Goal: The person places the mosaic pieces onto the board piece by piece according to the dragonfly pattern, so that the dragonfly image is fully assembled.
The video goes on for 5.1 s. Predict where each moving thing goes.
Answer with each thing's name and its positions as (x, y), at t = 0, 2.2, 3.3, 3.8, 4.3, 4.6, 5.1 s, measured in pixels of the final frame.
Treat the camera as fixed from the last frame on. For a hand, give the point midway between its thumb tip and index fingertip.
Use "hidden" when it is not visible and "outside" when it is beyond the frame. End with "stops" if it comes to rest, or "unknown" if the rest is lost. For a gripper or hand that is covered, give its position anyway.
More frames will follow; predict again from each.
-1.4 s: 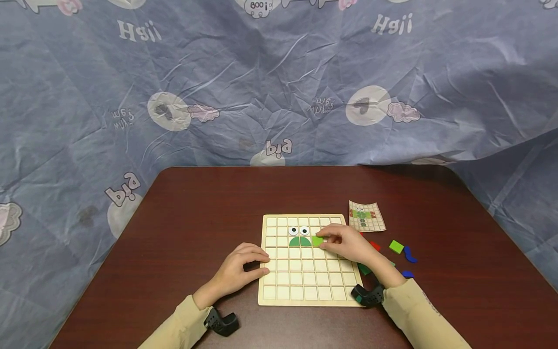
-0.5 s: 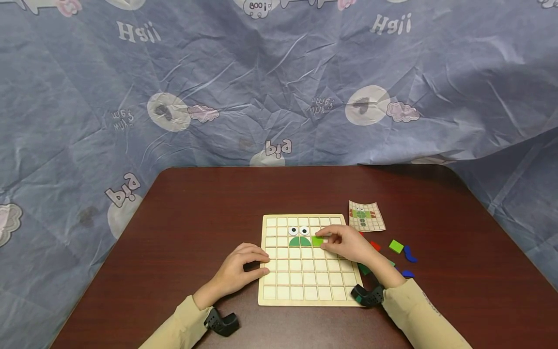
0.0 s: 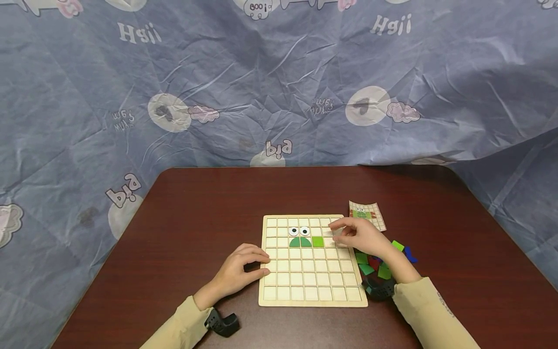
red quarter-circle tile: hidden (345, 234) (331, 241) stops
right hand: (338, 234) (352, 235) (338, 243) (338, 243) (341, 243) (349, 236) (360, 238)

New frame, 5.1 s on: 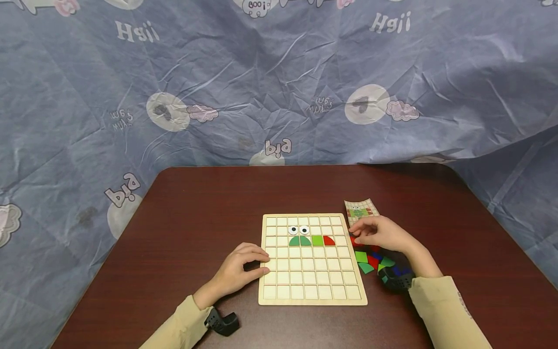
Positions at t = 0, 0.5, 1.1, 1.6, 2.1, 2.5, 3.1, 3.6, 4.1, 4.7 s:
light green square tile: (397, 244) (397, 244) (397, 244) (394, 244) (396, 241) (396, 240) (385, 233) (348, 226) (325, 246) (319, 251)
right hand: (360, 237) (364, 240) (382, 236) (398, 241) (399, 241) (400, 241) (387, 236) (355, 225) (334, 244) (327, 249)

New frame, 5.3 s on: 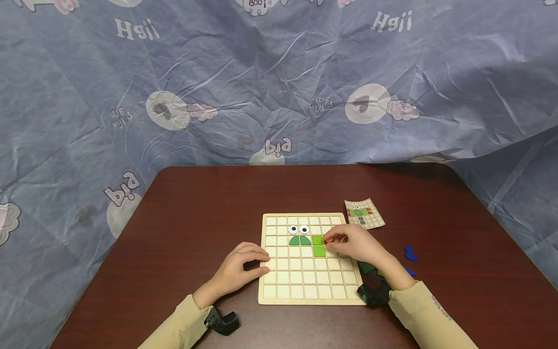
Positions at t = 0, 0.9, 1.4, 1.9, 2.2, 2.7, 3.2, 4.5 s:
red quarter-circle tile: hidden (355, 241) (355, 239) (356, 235) (347, 239) (336, 246) (331, 251) (331, 251)
right hand: (332, 245) (360, 239) (358, 242) (361, 236) (352, 237) (341, 243) (337, 248) (365, 238)

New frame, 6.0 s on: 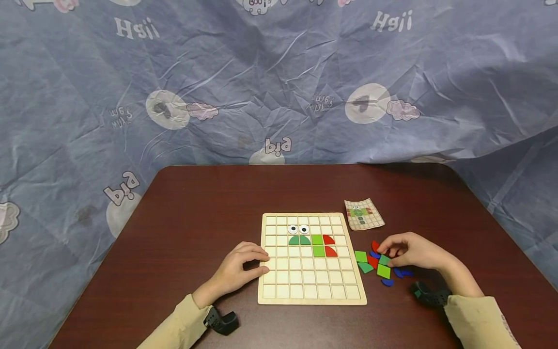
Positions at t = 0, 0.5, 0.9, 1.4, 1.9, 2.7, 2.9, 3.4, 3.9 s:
dark green quarter-circle tile: (385, 260) (385, 257) (367, 243) (334, 236) (309, 243) (304, 250) stops
right hand: (390, 259) (388, 261) (371, 248) (338, 235) (317, 240) (312, 248) (312, 249) (312, 251) (321, 243)

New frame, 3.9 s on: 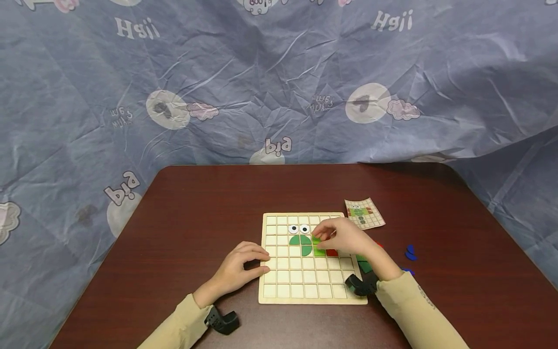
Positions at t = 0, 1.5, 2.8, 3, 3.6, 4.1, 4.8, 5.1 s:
dark green quarter-circle tile: (365, 266) (365, 261) (362, 259) (357, 256) (323, 245) (305, 245) (296, 249) (295, 245)
right hand: (322, 243) (371, 263) (366, 264) (361, 260) (331, 244) (310, 241) (302, 245) (301, 240)

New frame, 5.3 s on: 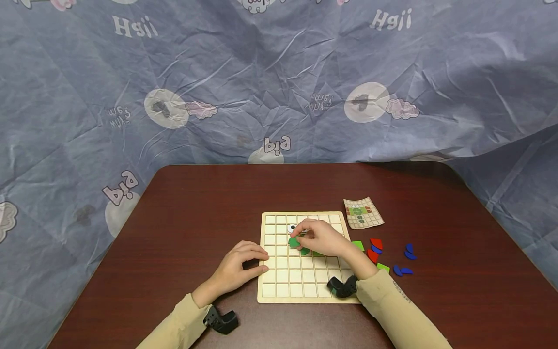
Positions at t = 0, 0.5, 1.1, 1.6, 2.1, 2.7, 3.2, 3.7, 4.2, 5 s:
right hand: (300, 239) (298, 242) (298, 248) (298, 250) (299, 252) (300, 251) (319, 240) (353, 237) (371, 238) (363, 246)

